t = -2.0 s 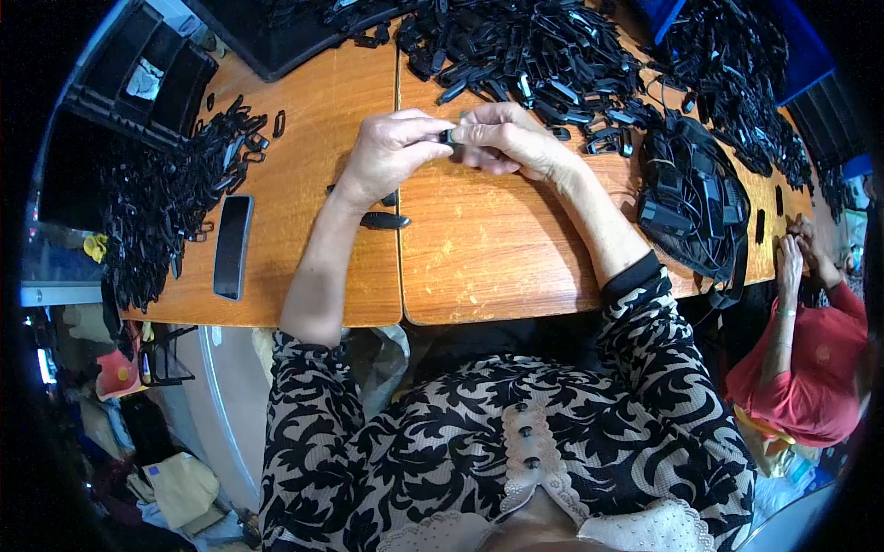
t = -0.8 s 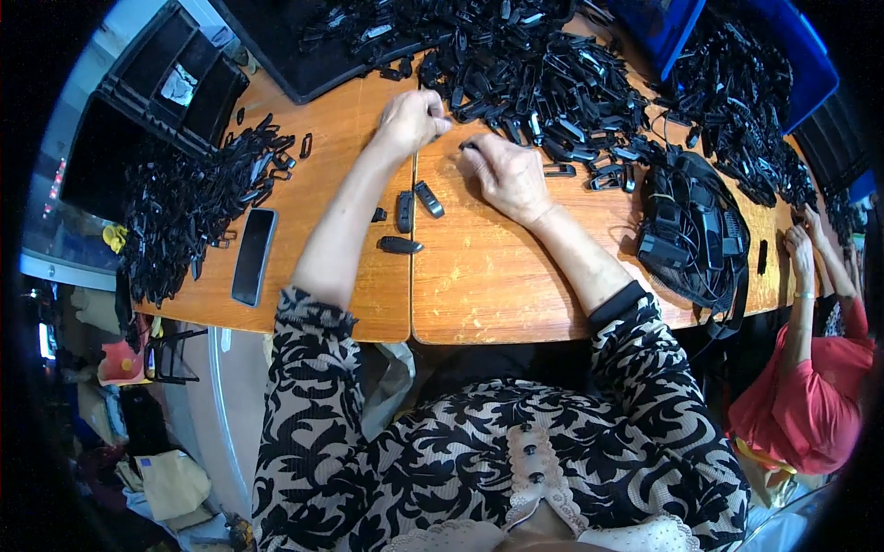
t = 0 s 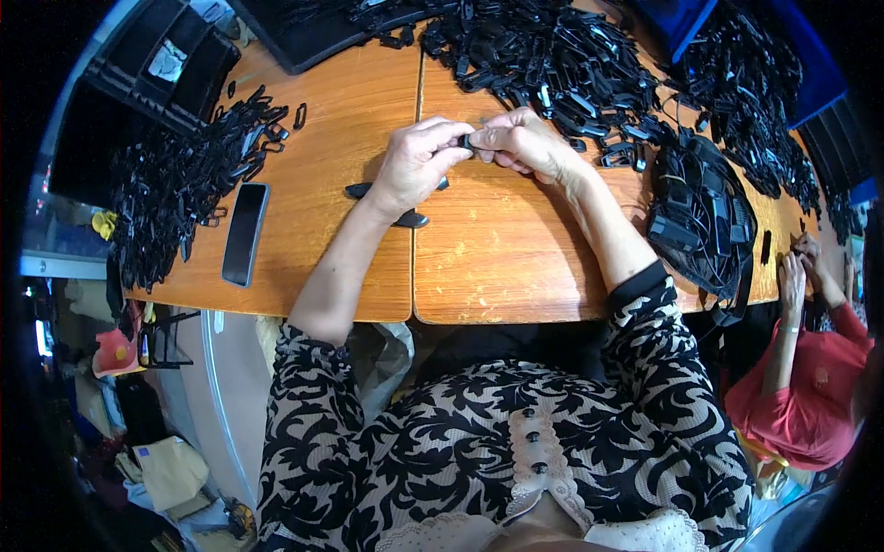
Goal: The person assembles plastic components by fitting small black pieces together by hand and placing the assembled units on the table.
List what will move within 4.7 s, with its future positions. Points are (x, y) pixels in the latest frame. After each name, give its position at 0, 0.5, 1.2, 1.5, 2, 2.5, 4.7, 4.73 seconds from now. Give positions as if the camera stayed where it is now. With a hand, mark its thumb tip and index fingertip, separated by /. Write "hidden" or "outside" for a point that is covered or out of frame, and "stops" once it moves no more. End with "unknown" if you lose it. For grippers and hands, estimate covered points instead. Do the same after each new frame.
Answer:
black plastic clip unit: (466, 141) (460, 145) (426, 191) stops
black plastic clip unit: hidden hidden hidden hidden (444, 95) (434, 123) (466, 151) (464, 151)
left hand: (462, 154)/(470, 132) (452, 154)/(463, 132) (440, 28)/(414, 17) (476, 40)/(463, 30) (434, 98)/(435, 83) (432, 133)/(435, 111) (465, 163)/(475, 142) (464, 164)/(474, 143)
right hand: (471, 138)/(487, 158) (465, 156)/(469, 160) (492, 139)/(492, 108) (502, 132)/(508, 121) (491, 142)/(488, 129) (467, 188)/(452, 179) (468, 145)/(484, 161) (468, 146)/(484, 162)

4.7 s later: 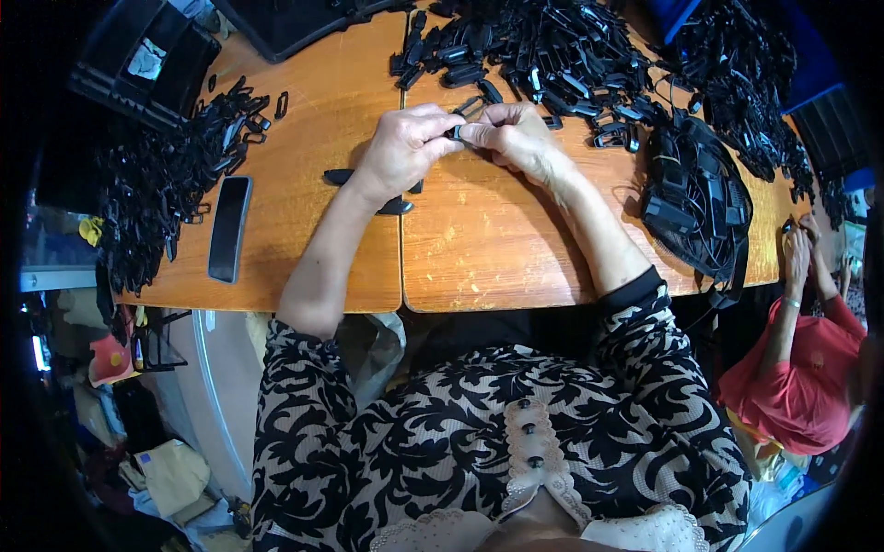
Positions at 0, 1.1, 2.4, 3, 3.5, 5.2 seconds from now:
black plastic clip unit: (454, 132) (462, 137) (450, 169) stops
black plastic clip unit: hidden hidden (414, 74) (417, 99) (434, 106) (444, 129)
black plastic loop frame: (470, 106) (470, 106) hidden (470, 111) (451, 127) hidden
left hand: (454, 146)/(464, 124) (460, 148)/(468, 126) (415, 151)/(430, 120) (417, 112)/(409, 101) (443, 121)/(444, 92) (446, 138)/(451, 117)
right hand: (458, 127)/(475, 144) (470, 132)/(469, 143) (445, 129)/(460, 131) (466, 120)/(475, 104) (447, 123)/(451, 134) (446, 126)/(463, 139)

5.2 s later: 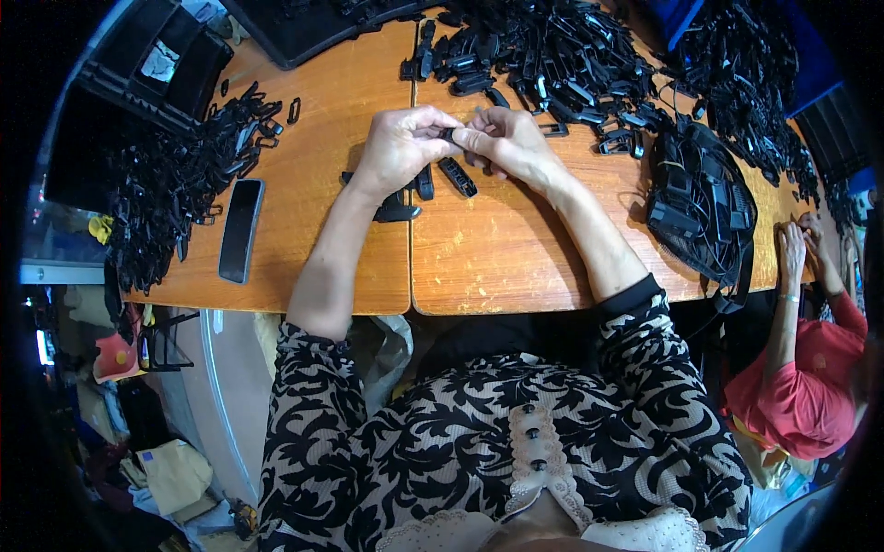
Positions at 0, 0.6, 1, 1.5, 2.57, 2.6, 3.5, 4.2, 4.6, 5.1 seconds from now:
black plastic clip unit: (452, 135) (473, 155) stops
black plastic clip unit: hidden (407, 69) (423, 108) (445, 119) (463, 130) (463, 130) (441, 126) (449, 147) stops
black plastic clip unit: hidden hidden hidden hidden hidden hidden hidden (430, 100) (459, 123) (468, 131)
black plastic loop frame: hidden hidden hidden (521, 189) (521, 189) (521, 189) (521, 189) (511, 136) (494, 108) hidden
left hand: (453, 146)/(458, 124) (386, 79)/(407, 59) (416, 119)/(420, 99) (463, 138)/(460, 110) (466, 144)/(473, 123) (466, 144)/(473, 123) (425, 138)/(433, 112) (412, 100)/(419, 85) (445, 123)/(453, 112) (459, 131)/(469, 121)
right hand: (453, 133)/(470, 146) (473, 126)/(480, 107) (487, 135)/(481, 119) (473, 121)/(483, 133) (465, 125)/(473, 139) (465, 124)/(474, 139) (502, 146)/(510, 150) (517, 146)/(517, 117) (486, 115)/(482, 115) (474, 124)/(480, 146)

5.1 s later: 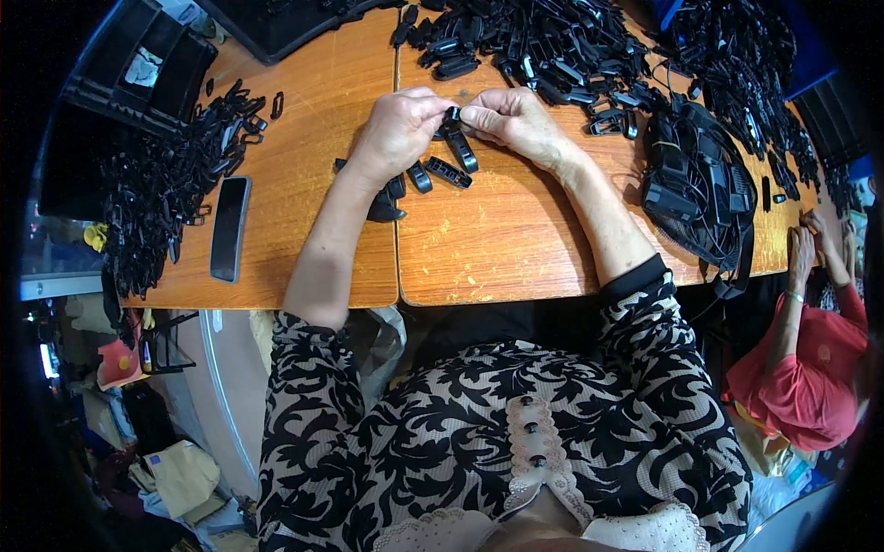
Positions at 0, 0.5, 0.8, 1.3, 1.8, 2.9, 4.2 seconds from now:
black plastic clip unit: (452, 116) (448, 111) (445, 113) (473, 150) stops
black plastic clip unit: hidden hidden hidden hidden hidden (413, 84) (450, 106)
left hand: (444, 117)/(454, 106) (442, 117)/(459, 107) (436, 115)/(451, 103) (444, 77)/(459, 60) (416, 77)/(433, 62) (417, 91)/(430, 78) (450, 124)/(448, 103)
right hand: (458, 109)/(465, 131) (452, 111)/(470, 134) (441, 122)/(453, 128) (496, 97)/(500, 89) (494, 102)/(483, 85) (500, 105)/(487, 93) (466, 97)/(455, 94)

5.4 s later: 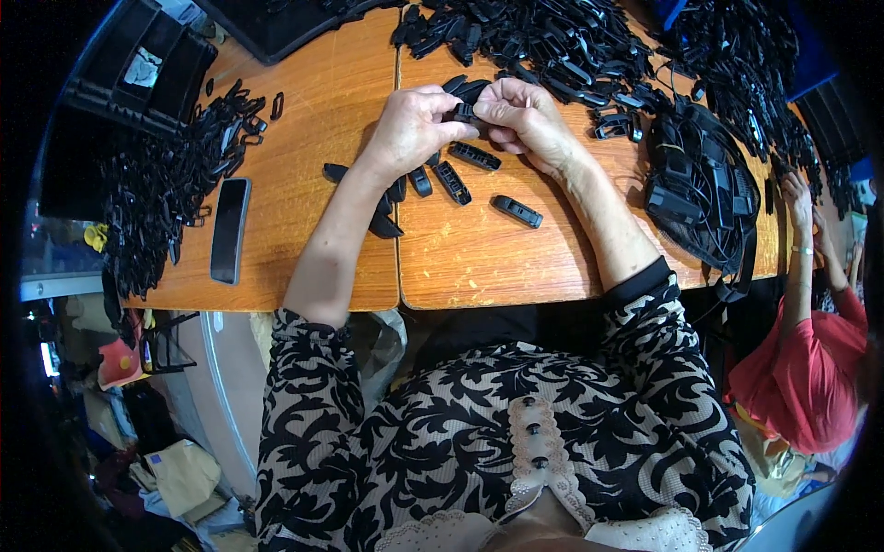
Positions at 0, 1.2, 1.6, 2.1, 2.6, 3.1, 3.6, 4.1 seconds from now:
black plastic clip unit: (385, 226) (385, 226) (385, 226) (385, 226) (385, 226) (385, 226) (339, 242) hidden
black plastic clip unit: (517, 211) (517, 211) (517, 211) (517, 211) (517, 211) (536, 213) hidden hidden
black plastic clip unit: (431, 145) (431, 145) (431, 145) (431, 145) (431, 145) (431, 145) (377, 134) hidden
left hand: (472, 135)/(462, 113) (472, 125)/(482, 98) (474, 123)/(482, 91) (456, 108)/(467, 86) (450, 95)/(466, 84) (558, 226)/(539, 127) (440, 169)/(418, 137) (368, 253)/(339, 235)
right hand: (475, 106)/(486, 110) (473, 106)/(459, 102) (473, 98)/(483, 127) (485, 121)/(465, 113) (480, 129)/(464, 110) (472, 100)/(467, 113) (485, 89)/(475, 95) (492, 87)/(482, 91)

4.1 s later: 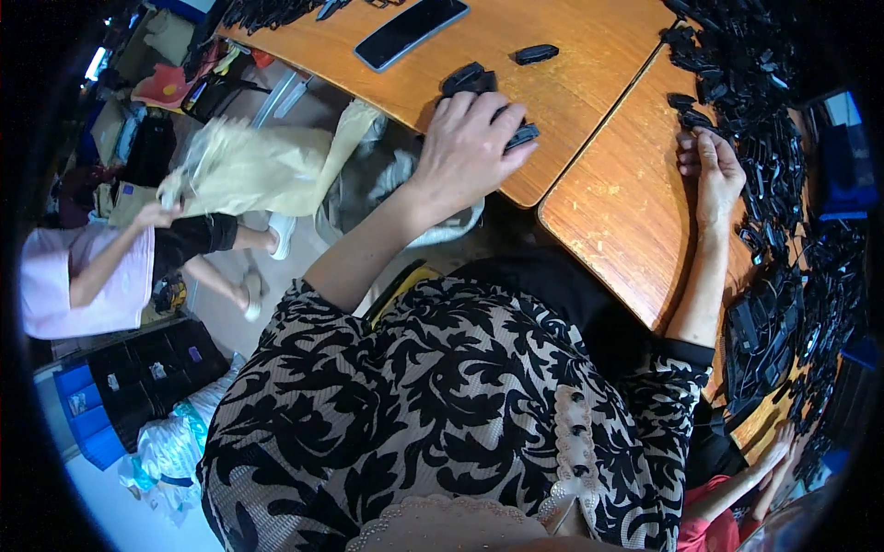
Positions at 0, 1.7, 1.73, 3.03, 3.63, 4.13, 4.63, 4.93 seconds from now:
black plastic clip unit: (535, 54) (456, 81) (456, 81) hidden hidden hidden hidden hidden
black plastic clip unit: hidden hidden hidden (668, 97) (656, 112) (663, 135) (668, 139) (669, 140)
black plastic loop frame: hidden hidden hidden (706, 164) (699, 157) (671, 151) hidden hidden
left hand: (527, 149)/(519, 114) (507, 239)/(501, 214) (506, 240)/(500, 213) (662, 102)/(682, 93) (656, 111)/(680, 114) (652, 129)/(667, 131) (656, 129)/(675, 137) (662, 129)/(682, 138)
right hand: (704, 133)/(693, 128) (461, 65)/(464, 54) (446, 83)/(449, 69) (718, 149)/(723, 152) (676, 150)/(679, 130) (668, 147)/(664, 159) (681, 139)/(674, 162) (677, 141)/(672, 165)

